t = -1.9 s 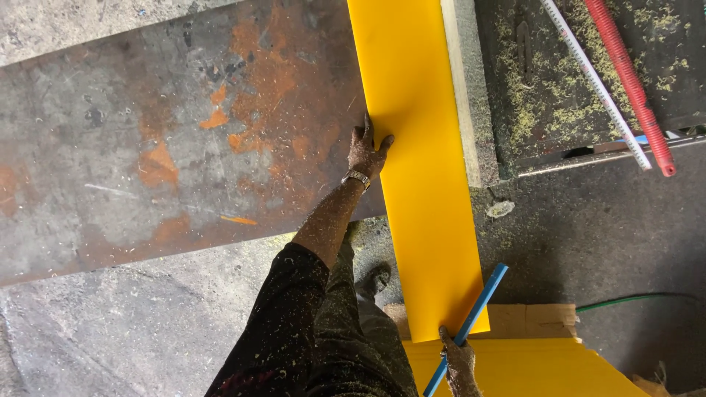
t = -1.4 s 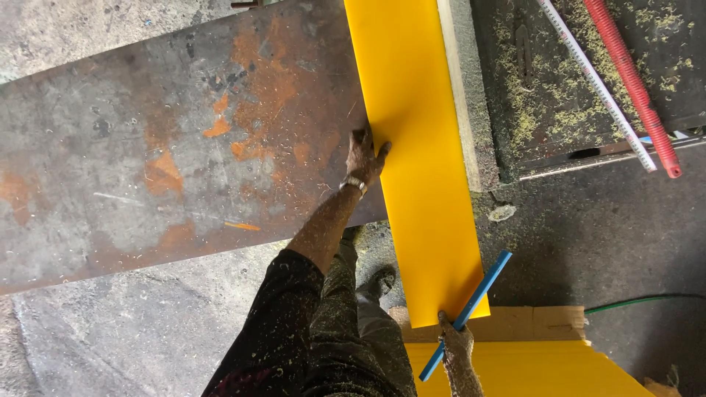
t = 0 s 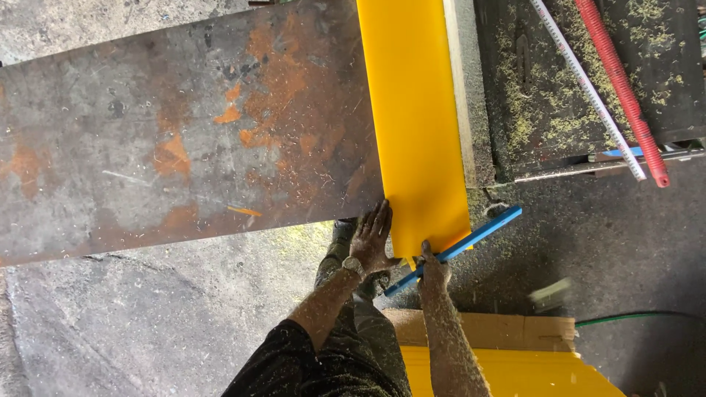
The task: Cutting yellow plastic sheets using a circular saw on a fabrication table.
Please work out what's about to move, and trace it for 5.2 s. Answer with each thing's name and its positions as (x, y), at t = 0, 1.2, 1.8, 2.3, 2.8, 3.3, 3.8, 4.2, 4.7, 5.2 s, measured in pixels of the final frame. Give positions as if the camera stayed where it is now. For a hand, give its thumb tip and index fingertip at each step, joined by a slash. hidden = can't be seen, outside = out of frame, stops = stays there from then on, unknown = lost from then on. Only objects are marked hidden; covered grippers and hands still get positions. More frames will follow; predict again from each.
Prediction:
blue push stick: (455, 250) (483, 320) (478, 282) (476, 276) (463, 257) (464, 235) (467, 228) (463, 223) (464, 210) (463, 197)
yellow plastic sheet: (414, 127) (419, 129) (422, 135) (423, 141) (421, 138) (418, 115) (421, 102) (418, 94) (418, 86) (411, 73)
left hand: (401, 261)/(390, 210) (397, 221)/(399, 173) (398, 218)/(399, 167) (398, 209)/(398, 156) (396, 196)/(395, 143) (395, 185)/(394, 132) (402, 181)/(393, 134) (398, 174)/(390, 147) (393, 159)/(390, 130) (392, 150)/(385, 119)
right hand: (425, 244)/(430, 245) (468, 346)/(470, 348) (479, 325)/(480, 328) (471, 328)/(478, 322) (483, 312)/(480, 323) (476, 287)/(473, 301) (479, 278)/(476, 299) (475, 274)/(471, 289) (477, 259)/(473, 277) (475, 246)/(471, 265)

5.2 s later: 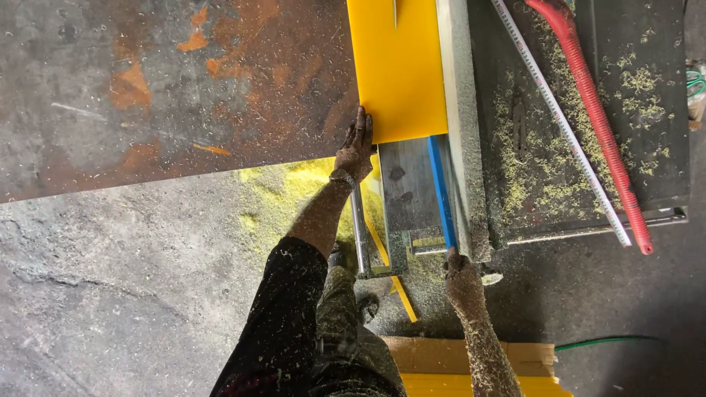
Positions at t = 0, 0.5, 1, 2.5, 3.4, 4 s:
blue push stick: (442, 201) (444, 179) (442, 169) (441, 10) (516, 76) (566, 210)
yellow plastic sheet: (397, 69) (399, 56) (397, 50) outside outside (300, 78)
left hand: (374, 149)/(368, 116) (374, 127)/(369, 90) (374, 122)/(368, 85) (345, 35)/outside (319, 67)/(273, 30) (282, 223)/(243, 200)
right hand: (451, 251)/(447, 269) (454, 227)/(449, 246) (453, 218)/(450, 235) (454, 53)/(454, 85) (535, 144)/(521, 164) (543, 280)/(524, 285)

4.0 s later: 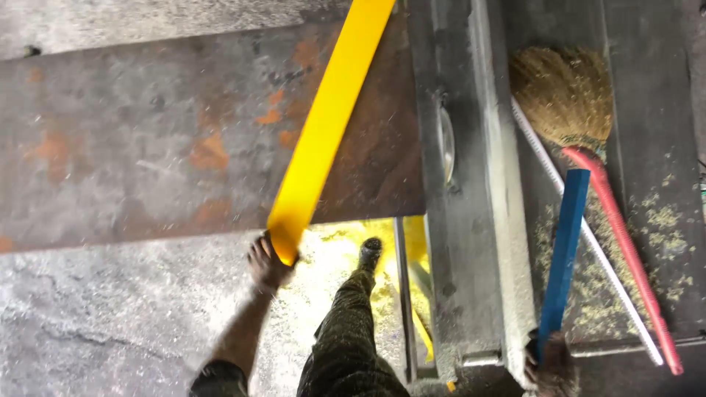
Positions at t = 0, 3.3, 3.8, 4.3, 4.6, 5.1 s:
blue push stick: (564, 262) hidden hidden outside outside outside
yellow plastic sheet: (331, 127) (458, 357) (455, 350) (446, 327) (442, 320) (439, 316)
left hand: (299, 254)/(266, 230) (448, 331)/(434, 306) (445, 323)/(431, 301) (442, 315)/(428, 291) (440, 311)/(428, 287) (439, 304)/(421, 290)

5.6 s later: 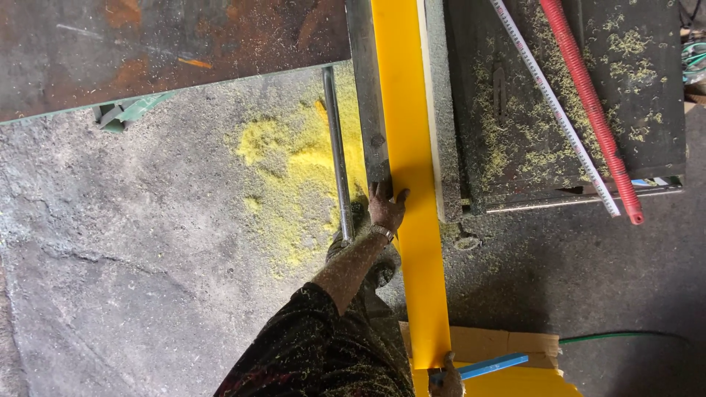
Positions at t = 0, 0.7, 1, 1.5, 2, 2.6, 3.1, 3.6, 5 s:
blue push stick: (482, 368) (480, 335) (480, 314) (480, 298) (483, 280) (479, 255) (517, 303) (444, 263) (445, 201)
yellow plastic sheet: (414, 182) (414, 160) (413, 148) (411, 140) (413, 126) (407, 114) (420, 105) (423, 108) (419, 46)
left hand: (407, 190)/(394, 179) (405, 153)/(392, 138) (404, 133)/(389, 120) (408, 172)/(389, 163) (410, 205)/(401, 194) (410, 263)/(410, 215) (414, 235)/(416, 195) (417, 194)/(418, 152) (334, 136)/(326, 123)
right hand: (451, 351)/(439, 350) (452, 320)/(443, 322) (450, 300)/(441, 297) (446, 285)/(440, 283) (451, 264)/(443, 263) (444, 240)/(433, 234) (473, 338)/(456, 333) (458, 322)/(456, 328) (449, 249)/(443, 267)

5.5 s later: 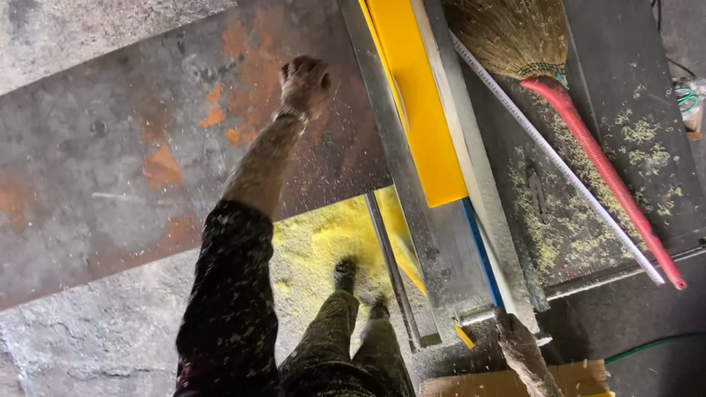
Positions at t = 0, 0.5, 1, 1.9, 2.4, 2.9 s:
blue push stick: (484, 259) (475, 261) (467, 263) (441, 138) (367, 132) (326, 160)
yellow plastic sheet: (416, 103) (391, 81) (390, 77) (378, 18) hidden hidden
thin yellow plastic offcut: (384, 64) (368, 82) (362, 64) (345, 59) (320, 106) (199, 186)
left hand: (326, 76)/(326, 65) (360, 43)/(364, 20) (367, 10)/outside unknown

